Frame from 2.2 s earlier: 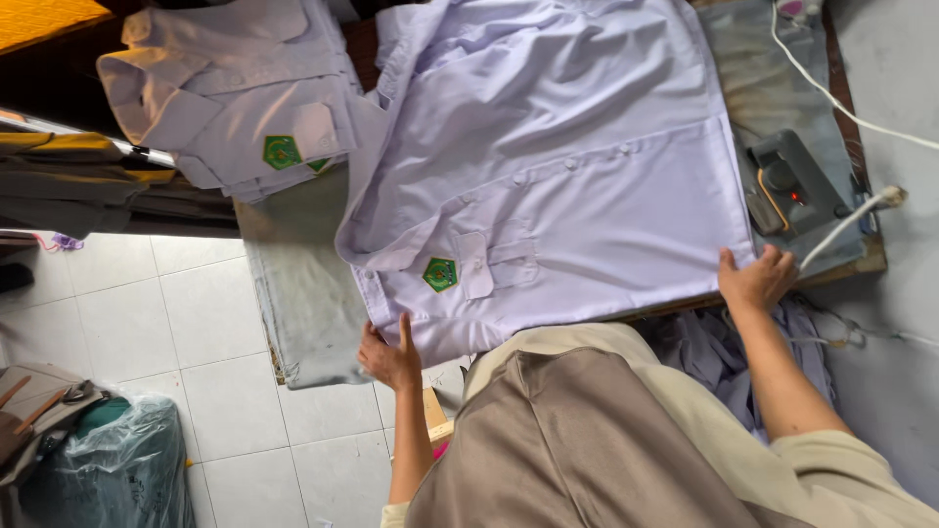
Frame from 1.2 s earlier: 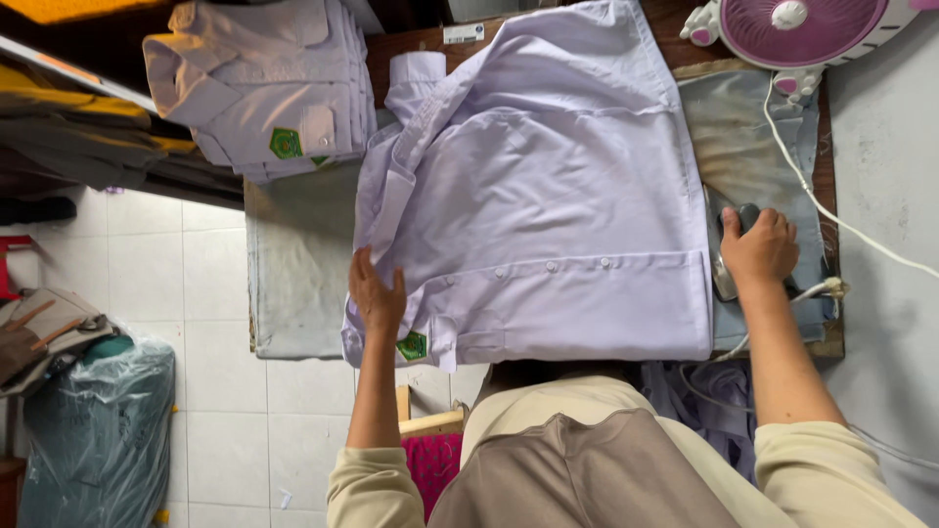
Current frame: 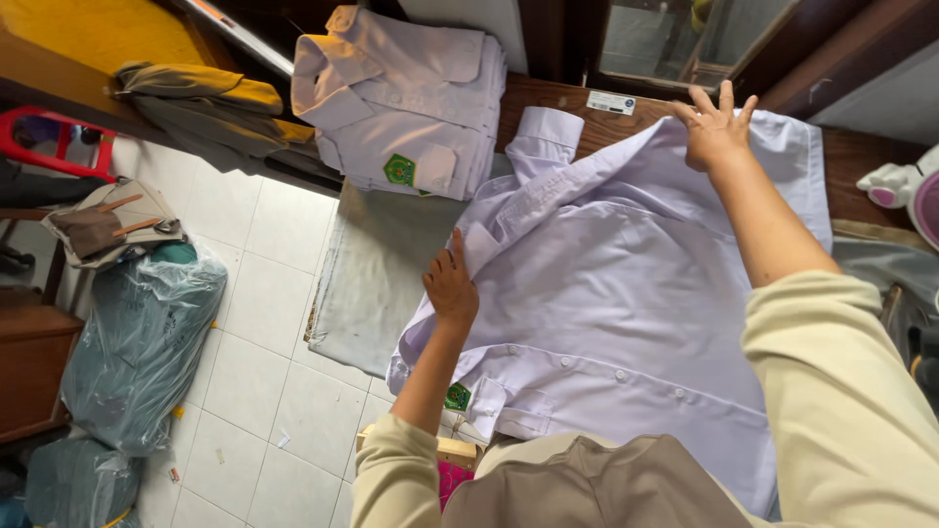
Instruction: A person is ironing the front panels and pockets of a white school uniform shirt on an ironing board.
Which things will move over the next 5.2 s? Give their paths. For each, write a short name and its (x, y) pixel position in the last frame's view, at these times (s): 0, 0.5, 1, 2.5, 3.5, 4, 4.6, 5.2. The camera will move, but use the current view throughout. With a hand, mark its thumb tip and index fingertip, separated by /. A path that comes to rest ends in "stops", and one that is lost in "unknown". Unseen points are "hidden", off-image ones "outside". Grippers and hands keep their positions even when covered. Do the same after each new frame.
white uniform shirt with green badge: (616, 293) (602, 333) (596, 345) (598, 330) (591, 334) (608, 340) (604, 334) (591, 333)
left hand: (472, 278)/(452, 234) (383, 315)/(416, 293) (404, 311)/(405, 295) (531, 327)/(556, 284) (521, 364)/(521, 354) (640, 369)/(701, 316) (714, 317)/(715, 298) (674, 320)/(677, 322)
right hand: (705, 152)/(677, 109) (827, 327)/(817, 315) (791, 463)/(775, 440) (704, 272)/(710, 277) (744, 300)/(755, 301) (749, 374)/(754, 383) (750, 385)/(765, 382) (779, 375)/(779, 386)

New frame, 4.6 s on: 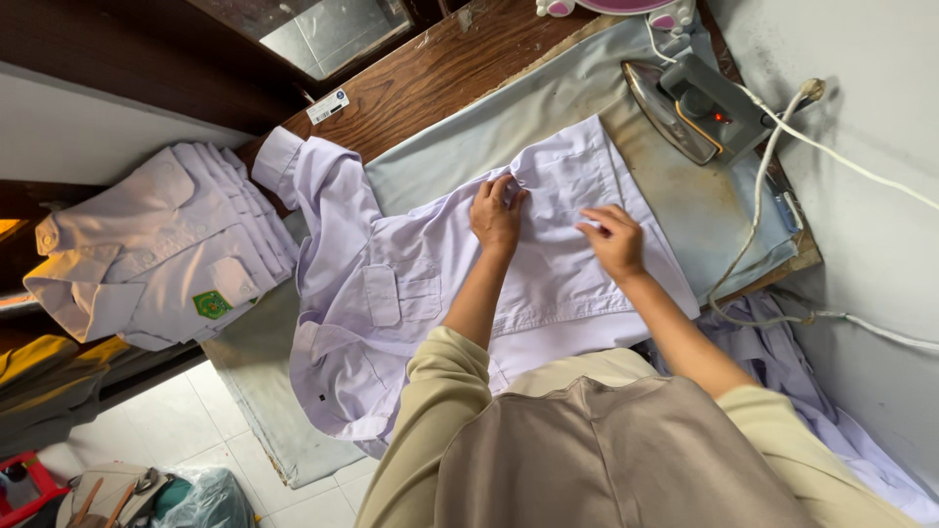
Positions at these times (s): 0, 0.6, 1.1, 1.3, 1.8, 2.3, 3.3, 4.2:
small black thread snips: (788, 211) (788, 211) (788, 211) (788, 211) (788, 211) (788, 211) hidden (560, 185)
left hand: (525, 193)/(511, 179) (500, 221)/(503, 221) (527, 245)/(523, 244) (515, 252)/(512, 252) (529, 281)/(526, 279) (522, 279)/(519, 282) (442, 458)/(442, 455) (506, 178)/(506, 179)
right hand: (577, 224)/(582, 213) (599, 194)/(606, 201) (585, 198)/(591, 196) (582, 198)/(588, 201) (629, 295)/(633, 306) (653, 365)/(655, 359) (789, 259)/(804, 263) (547, 185)/(555, 186)

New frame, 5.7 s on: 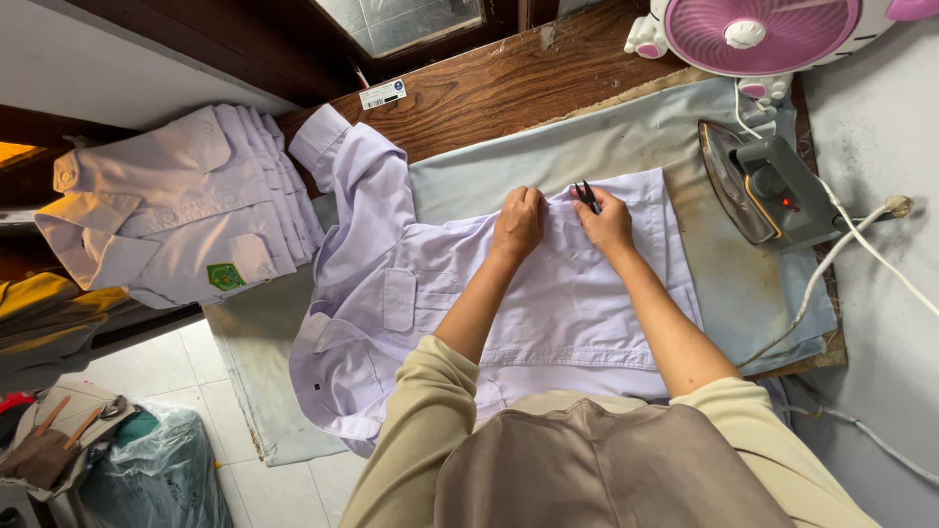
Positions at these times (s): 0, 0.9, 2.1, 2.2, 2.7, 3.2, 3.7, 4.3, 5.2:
white uniform shirt with green badge: (499, 293) (504, 298) (495, 300) (493, 301) (492, 306) (491, 303) (486, 315) (487, 309) (475, 321)
small black thread snips: (588, 198) (577, 222) (538, 226) (537, 225) (539, 224) (540, 220) (544, 258) (433, 368) (396, 370)
left hand: (541, 200)/(538, 203) (554, 217)/(553, 219) (516, 225)/(520, 229) (517, 225)/(521, 229) (518, 227)/(523, 231) (523, 228)/(528, 232) (439, 397)/(451, 395) (398, 493)/(394, 487) (384, 366)/(388, 365)
right hand: (572, 201)/(572, 191) (569, 223)/(578, 221) (534, 233)/(545, 226) (532, 232)/(543, 226) (533, 229)/(545, 223) (535, 224)/(545, 220) (529, 250)/(533, 258) (427, 373)/(424, 365) (391, 373)/(392, 365)

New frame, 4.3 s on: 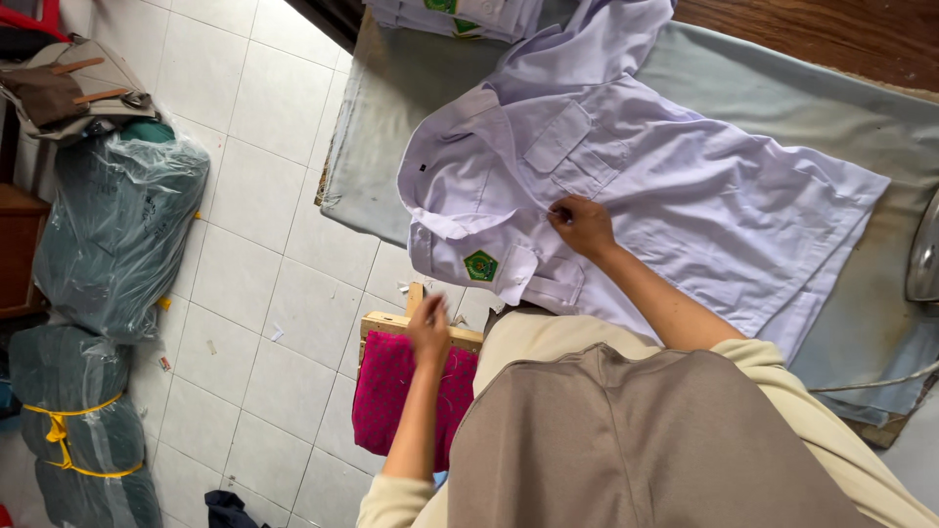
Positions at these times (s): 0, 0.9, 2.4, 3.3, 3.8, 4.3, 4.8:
white uniform shirt with green badge: (646, 198) (628, 201) (620, 194) (618, 191) (604, 189) (620, 195) (618, 194)
small black thread snips: (563, 214) (532, 194) (526, 185) (564, 170) (594, 163) (584, 180) (552, 206)
left hand: (443, 305)/(441, 298) (511, 188)/(513, 190) (514, 185)/(517, 183) (484, 202)/(487, 212) (514, 196)/(522, 190) (482, 190)/(480, 166) (504, 192)/(494, 176)
right hand: (550, 218)/(552, 209) (519, 196)/(525, 189) (537, 192)/(537, 191) (570, 166)/(554, 179) (581, 177)/(575, 179) (559, 187)/(556, 186) (536, 207)/(534, 194)

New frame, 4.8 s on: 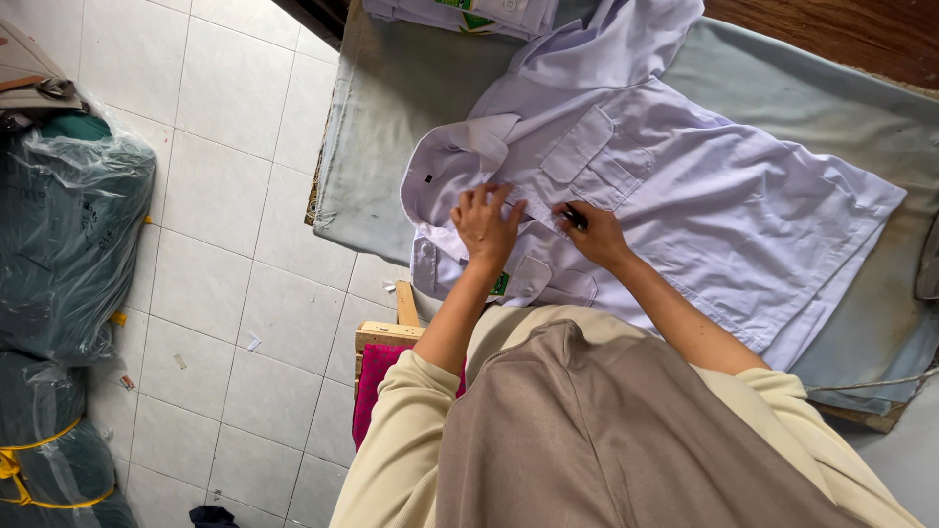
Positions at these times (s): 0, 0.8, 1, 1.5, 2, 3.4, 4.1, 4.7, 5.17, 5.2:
white uniform shirt with green badge: (646, 205) (646, 207) (647, 206) (647, 205) (647, 206) (640, 214) (654, 224) (645, 234) (668, 229) (673, 228)
small black thread snips: (575, 220) (568, 216) (571, 215) (573, 215) (573, 215) (918, 353) (885, 358) stops
left hand: (523, 205)/(512, 189) (538, 210)/(532, 199) (538, 204)/(537, 204) (510, 199)/(516, 199) (525, 189)/(526, 195) (447, 272)/(421, 277) (425, 278)/(415, 285) (424, 306)/(409, 307) (586, 68)/(557, 37) (588, 65)/(554, 39)
right hand: (558, 221)/(555, 207) (556, 221)/(562, 215) (560, 220)/(565, 214) (563, 219)/(567, 214) (563, 220)/(567, 214) (902, 351)/(931, 353) (799, 322)/(840, 345) (808, 327)/(832, 337) (862, 244)/(873, 253) (872, 239)/(883, 248)

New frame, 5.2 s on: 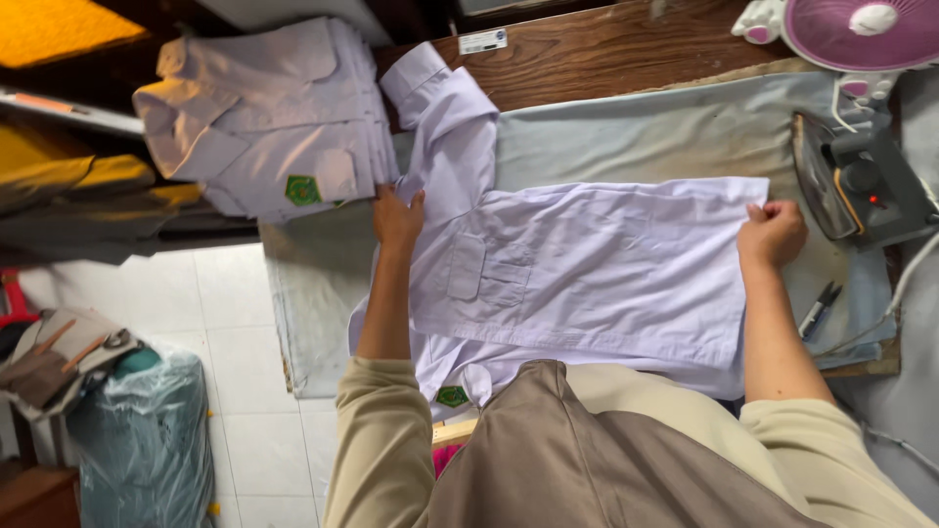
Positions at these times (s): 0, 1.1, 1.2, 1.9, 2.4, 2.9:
white uniform shirt with green badge: (558, 279) (566, 263) (566, 265) (561, 274) (574, 261) (566, 259)
left hand: (420, 194)/(388, 187) (433, 310)/(441, 301) (431, 304)/(434, 307) (429, 337)/(443, 309) (533, 260)/(544, 183) (520, 273)/(524, 214)
right hand: (750, 205)/(763, 210) (736, 297)/(760, 300) (733, 297)/(757, 298) (753, 292)/(769, 291) (638, 219)/(663, 183) (699, 243)/(725, 213)

